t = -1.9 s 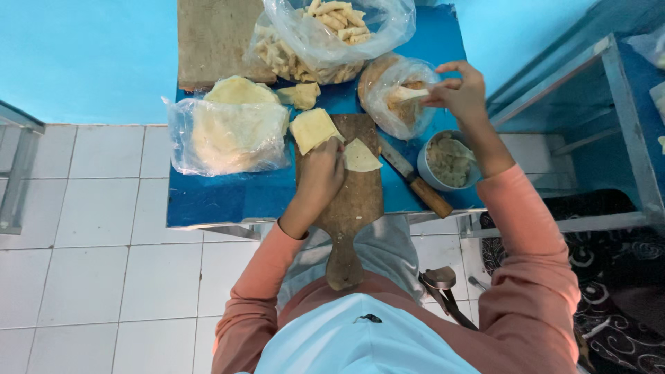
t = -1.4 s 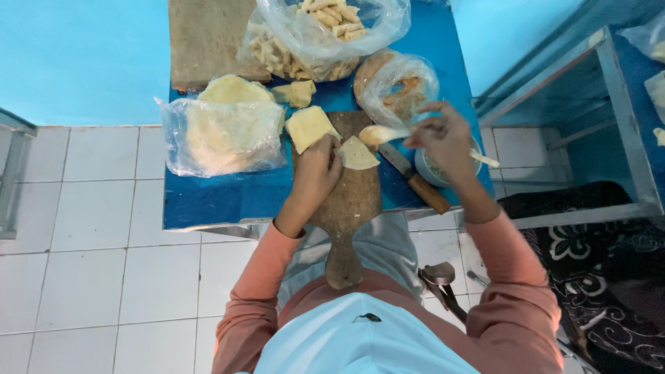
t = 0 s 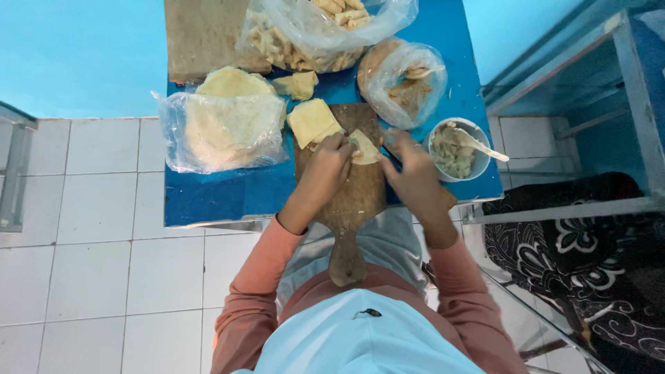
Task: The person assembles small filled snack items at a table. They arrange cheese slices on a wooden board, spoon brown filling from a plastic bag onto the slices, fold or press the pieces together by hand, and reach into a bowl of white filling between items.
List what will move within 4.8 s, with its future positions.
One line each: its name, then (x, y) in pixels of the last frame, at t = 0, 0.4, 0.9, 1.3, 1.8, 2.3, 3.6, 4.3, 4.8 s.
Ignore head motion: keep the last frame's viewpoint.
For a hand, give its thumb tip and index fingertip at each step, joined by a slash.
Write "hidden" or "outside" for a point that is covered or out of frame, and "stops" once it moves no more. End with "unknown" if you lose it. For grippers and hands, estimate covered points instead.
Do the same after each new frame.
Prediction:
thin yellow wrapper slice: (363, 149) (361, 147) (361, 145) (359, 146) (356, 145) (355, 144) (353, 130) (364, 143) hidden
left hand: (349, 157)/(354, 149) (352, 157)/(356, 149) (351, 156)/(356, 149) (349, 162)/(352, 152) (348, 147)/(349, 141) (343, 156)/(348, 146) (342, 128)/(347, 113) (369, 156)/(357, 99) (367, 115)/(357, 98)
right hand: (379, 157)/(392, 130) (374, 148)/(381, 125) (365, 163)/(371, 133) (364, 155)/(367, 122) (361, 146)/(362, 113) (359, 154)/(355, 124) (359, 137)/(357, 109) (374, 151)/(376, 104) (414, 58)/(427, 13)

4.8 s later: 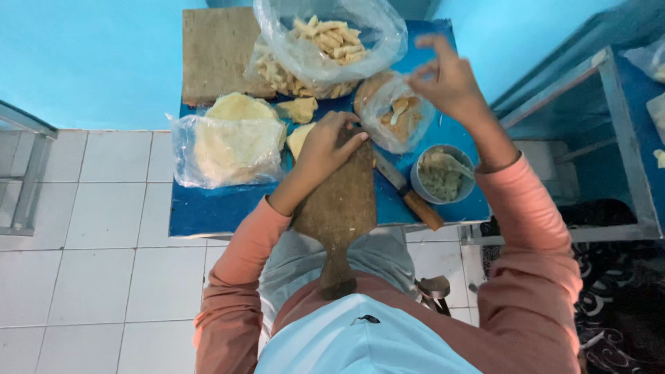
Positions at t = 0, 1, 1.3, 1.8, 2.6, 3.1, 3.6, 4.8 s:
clear bag of brown filling: (396, 111) (408, 86) (411, 104) (395, 114) (397, 119) (400, 109) (399, 121) (401, 119)
left hand: (364, 136)/(355, 121) (380, 104)/(377, 105) (384, 138)/(383, 139) (351, 116)/(357, 115) (373, 123)/(355, 127) (370, 109)/(374, 103) (360, 121)/(357, 114) (369, 131)/(376, 112)
right hand: (409, 86)/(422, 46) (439, 45)/outside (434, 74)/(462, 28) (425, 128)/(436, 90) (408, 124)/(451, 75) (429, 114)/(445, 86) (436, 120)/(443, 96) (408, 152)/(400, 131)

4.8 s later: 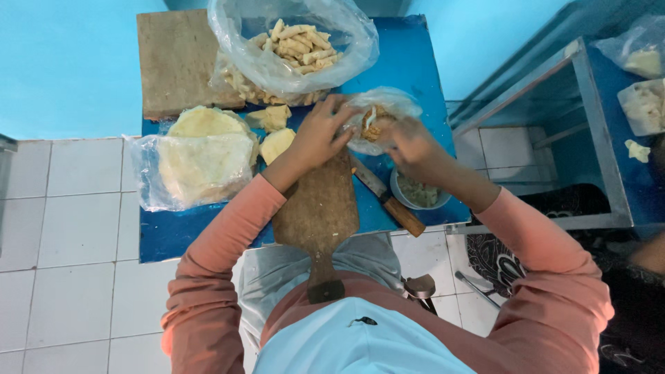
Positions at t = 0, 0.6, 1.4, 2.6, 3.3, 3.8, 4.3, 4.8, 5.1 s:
thin yellow wrapper slice: hidden hidden hidden (306, 192) (351, 196) (324, 190) (324, 191) (330, 182) (325, 184)
thin yellow wrapper slice: hidden hidden hidden hidden (301, 203) (280, 205) (294, 207) (301, 211) (302, 211)
left hand: (349, 132)/(355, 112) (336, 134)/(351, 127) (267, 199)/(276, 194) (317, 207)/(318, 205) (267, 202)/(274, 201) (253, 207)/(261, 209) (273, 208)/(277, 216) (287, 210)/(282, 206) (288, 210)/(283, 207)
right hand: (391, 152)/(381, 131) (391, 168)/(393, 142) (286, 166)/(276, 131) (321, 215)/(339, 176) (376, 190)/(383, 171) (346, 209)/(334, 196) (332, 179)/(331, 159) (348, 168)/(343, 149) (336, 175)/(327, 153)

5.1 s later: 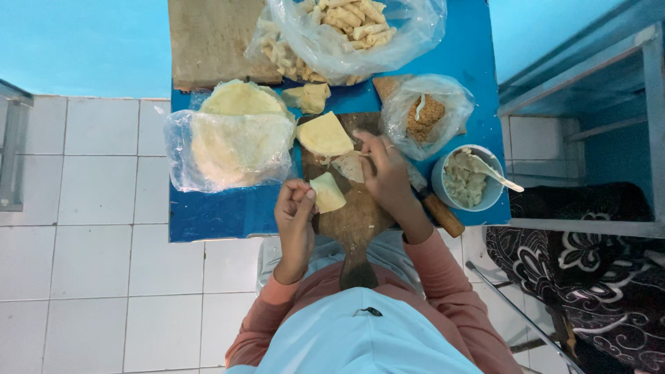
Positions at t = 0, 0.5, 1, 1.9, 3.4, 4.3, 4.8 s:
thin yellow wrapper slice: (351, 166) (371, 157) stops
thin yellow wrapper slice: (326, 193) (335, 187) (355, 186) (359, 185) (389, 221) (373, 178) (373, 179)
left hand: (312, 192)/(306, 189) (322, 193)/(319, 187) (352, 202)/(350, 190) (354, 206)/(351, 201) (376, 234)/(374, 202) (334, 191)/(340, 178) (349, 180)/(348, 177)
right hand: (363, 158)/(356, 134) (360, 199)/(370, 177) (361, 205)/(379, 174) (367, 202)/(380, 172) (383, 208)/(383, 180) (384, 187)/(381, 179) (350, 222)/(363, 179)

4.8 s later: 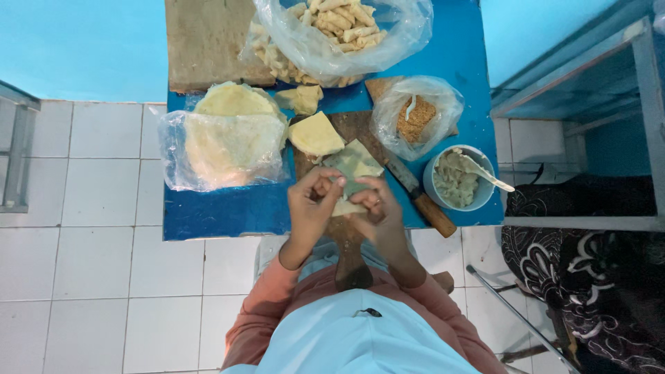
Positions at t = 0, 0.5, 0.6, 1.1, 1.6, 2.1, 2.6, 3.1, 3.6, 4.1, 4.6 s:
thin yellow wrapper slice: (348, 202) (367, 211) (361, 209) (358, 216) (355, 191) (346, 189) (351, 180) stops
thin yellow wrapper slice: hidden hidden hidden hidden hidden hidden (319, 125) (292, 113) (357, 180) (363, 194) (392, 197)
left hand: (342, 180)/(341, 177) (361, 221)/(358, 189) (361, 228)/(359, 202) (349, 217)/(341, 211) (342, 195)/(342, 176) (326, 159)/(329, 138) (319, 137)/(316, 133) (282, 119)/(284, 120) (355, 193)/(350, 188) (353, 201)/(350, 193) (277, 192)/(288, 185)
right hand: (344, 221)/(357, 179) (359, 223)/(378, 166) (361, 223)/(391, 162) (359, 241)/(359, 183) (368, 188)/(378, 158) (360, 190)/(367, 169) (338, 181)/(331, 158) (338, 180)/(338, 154) (358, 196)/(388, 163) (361, 213)/(386, 165) (396, 194)/(422, 164)

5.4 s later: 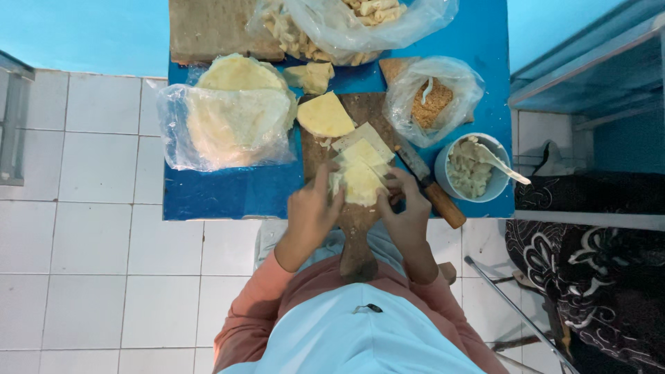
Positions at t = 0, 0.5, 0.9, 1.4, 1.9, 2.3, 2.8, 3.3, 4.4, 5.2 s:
long white plastic spoon: (502, 166) (502, 166) (502, 166) (502, 166) (502, 166) (502, 166) (502, 166) (502, 166) hidden (481, 164)
thin yellow wrapper slice: (335, 184) (346, 200) (355, 206) (373, 199) (359, 211) (361, 199) (361, 202) (357, 205) (363, 207) (364, 207)
left hand: (341, 186)/(332, 166) (347, 209)/(335, 168) (347, 209)/(346, 193) (346, 195)/(369, 192) (353, 213)/(358, 195) (346, 195)/(339, 197) (341, 205)/(337, 198) (338, 205)/(347, 185) (356, 213)/(355, 200) (352, 217)/(352, 201)
right hand: (378, 189)/(390, 169) (361, 212)/(371, 181) (375, 203)/(385, 173) (364, 228)/(376, 206) (371, 224)/(385, 173) (371, 200)/(389, 167) (376, 202)/(390, 181) (375, 212)/(390, 172) (468, 170)/(446, 152) (479, 173)/(461, 167)

